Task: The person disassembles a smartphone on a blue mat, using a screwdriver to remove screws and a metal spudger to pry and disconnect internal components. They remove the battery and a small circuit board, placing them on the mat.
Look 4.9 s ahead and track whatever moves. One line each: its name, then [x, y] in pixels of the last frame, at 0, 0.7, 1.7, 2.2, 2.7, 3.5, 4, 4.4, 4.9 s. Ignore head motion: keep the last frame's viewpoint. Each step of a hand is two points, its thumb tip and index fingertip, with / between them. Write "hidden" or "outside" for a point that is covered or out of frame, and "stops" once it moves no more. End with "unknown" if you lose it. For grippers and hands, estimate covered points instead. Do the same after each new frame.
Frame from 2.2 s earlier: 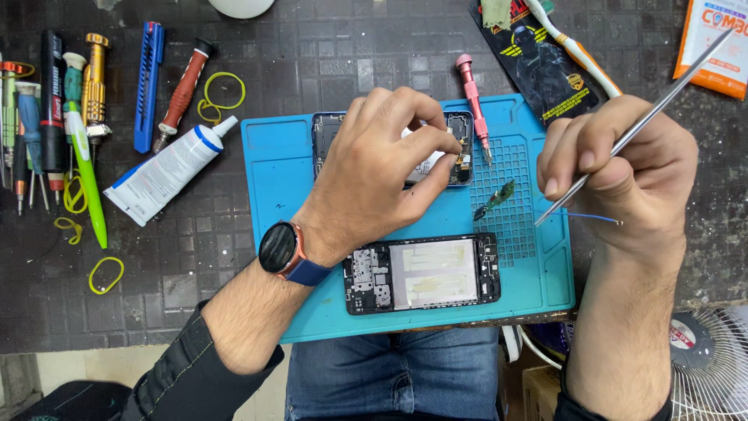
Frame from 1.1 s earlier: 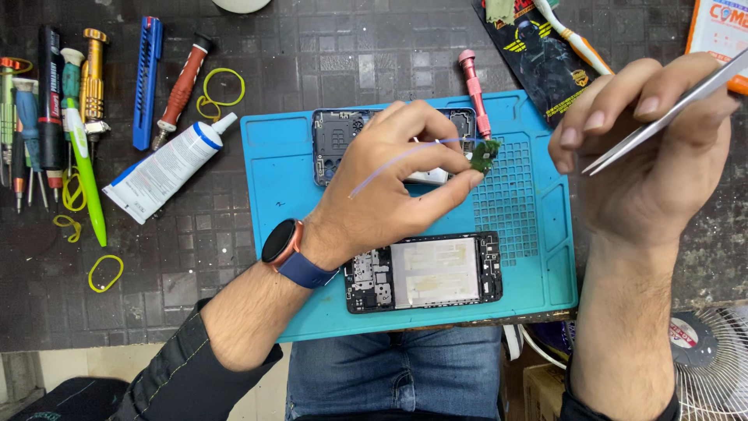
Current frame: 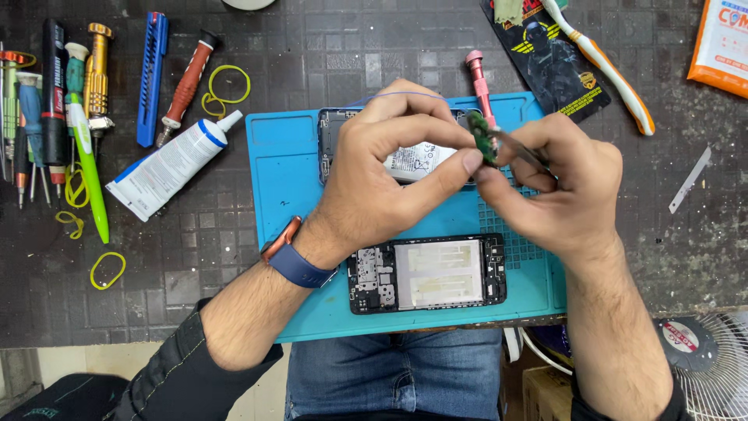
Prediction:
metal tweezers: [520, 152] [514, 173] [527, 167] [534, 165] [542, 176] [563, 171] [582, 163] [585, 168] [589, 171]
small green circuit board: [482, 137] [450, 150] [443, 150] [445, 155] [445, 158] [431, 145] [413, 128] [423, 134] [432, 140]
thin blue antenna cable: [403, 94] [432, 78] [425, 70] [430, 76] [435, 79] [419, 72] [384, 58] [401, 63] [414, 69]
small black phone component: hidden [491, 158] [487, 157] [488, 163] [489, 170] [504, 165] [514, 161] [512, 161] [510, 166]
left hand: [473, 161]/[465, 150] [463, 163]/[470, 146] [457, 155]/[452, 146] [458, 160]/[449, 155] [458, 162]/[453, 157] [445, 147]/[440, 149] [429, 132]/[422, 142] [438, 141]/[436, 151] [448, 149]/[445, 154]
right hand: [479, 169]/[509, 156] [479, 165]/[511, 159] [477, 162]/[507, 142] [478, 168]/[512, 148] [479, 175]/[513, 162] [499, 171]/[547, 171] [512, 166]/[544, 151] [507, 168]/[541, 149] [511, 169]/[539, 157]

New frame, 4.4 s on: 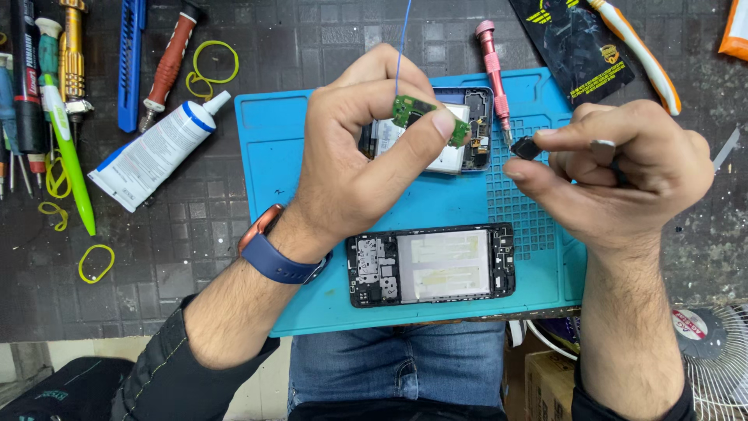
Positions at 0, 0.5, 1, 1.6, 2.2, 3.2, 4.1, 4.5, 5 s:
metal tweezers: [605, 156] [610, 159] [591, 191] [570, 131] [570, 124] [493, 128] [489, 124] [529, 94] [541, 84]
small green circuit board: [427, 118] [437, 125] [443, 131] [451, 141] [466, 146] [420, 101] [430, 162] [419, 170] [402, 150]
thin blue antenna cable: [403, 37] [418, 44] [423, 51] [447, 63] [492, 77] [429, 39] [439, 71] [455, 64] [425, 37]
small black phone component: [525, 149] [523, 154] [514, 153] [500, 150] [498, 139] [460, 139] [460, 134] stops
left hand: [444, 127]/[441, 138] [454, 135]/[451, 140] [460, 139]/[457, 140] [470, 153]/[472, 144] [474, 148]/[484, 139] [439, 107]/[430, 104] [433, 111]/[414, 117] [427, 98]/[418, 98] [405, 71]/[395, 66]
right hand: [518, 155]/[556, 134] [522, 156]/[555, 144] [507, 162]/[543, 152] [507, 147]/[545, 134] [507, 136]/[543, 123] [474, 141]/[496, 124] [473, 136]/[487, 117] [507, 99]/[523, 102] [520, 85]/[534, 99]

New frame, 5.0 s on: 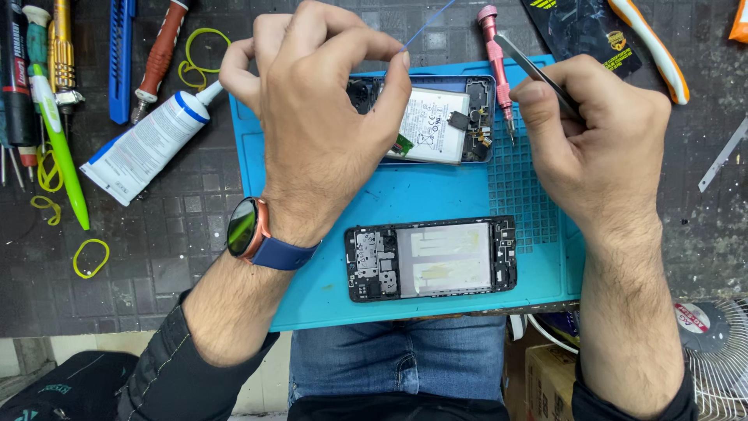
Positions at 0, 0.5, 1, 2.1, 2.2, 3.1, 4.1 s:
metal tweezers: [541, 77] [575, 39] [575, 67] [421, 243] [433, 242] [450, 233] [466, 206]
small green circuit board: [400, 145] [379, 130] [386, 138] stops
thin blue antenna cable: [423, 29] [412, 41] [411, 30] stops
black phone screen assembly: [430, 258] [430, 258] [430, 258] [418, 280] [417, 281] [426, 283] [420, 269]
left hand: [402, 64]/[393, 59] [417, 91]/[414, 86] [405, 67]/[393, 69] [366, 8]/[345, 11] [365, 6]/[346, 15] [366, 2]/[349, 14] [368, 4]/[346, 7]
right hand: [520, 78]/[534, 92] [580, 71]/[566, 94] [578, 112]/[557, 142] [420, 256]/[429, 239] [430, 251]/[433, 235] [439, 244]/[447, 225] [444, 230]/[447, 204]

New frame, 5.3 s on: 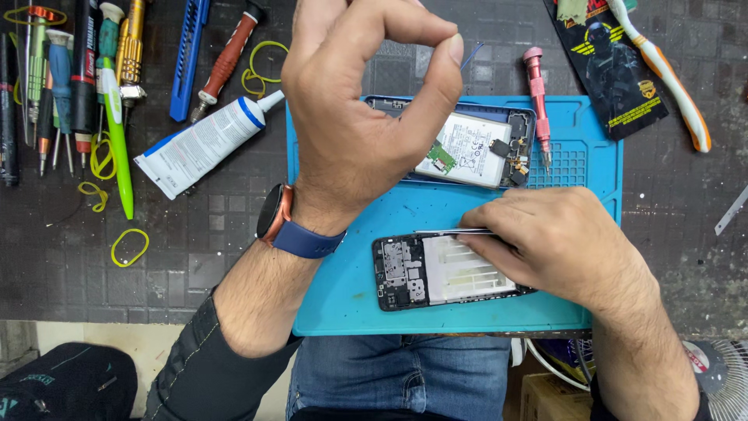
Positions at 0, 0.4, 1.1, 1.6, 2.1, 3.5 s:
metal tweezers: [470, 232] [523, 214] [516, 213] [512, 213] [591, 142] [664, 96]
black phone screen assembly: [456, 268] [506, 289] [539, 233] [455, 206] [385, 182] [439, 222]
left hand: [451, 41]/[433, 41] [470, 119]/[459, 107] [509, 182]/[499, 176] [446, 86]/[458, 146] [285, 26]/[399, 124] [395, 90]/[477, 185]
right hand: [465, 241]/[472, 224] [501, 228]/[493, 218] [505, 259]/[478, 230] [498, 233]/[485, 221] [577, 191]/[555, 188] [641, 135]/[612, 151]

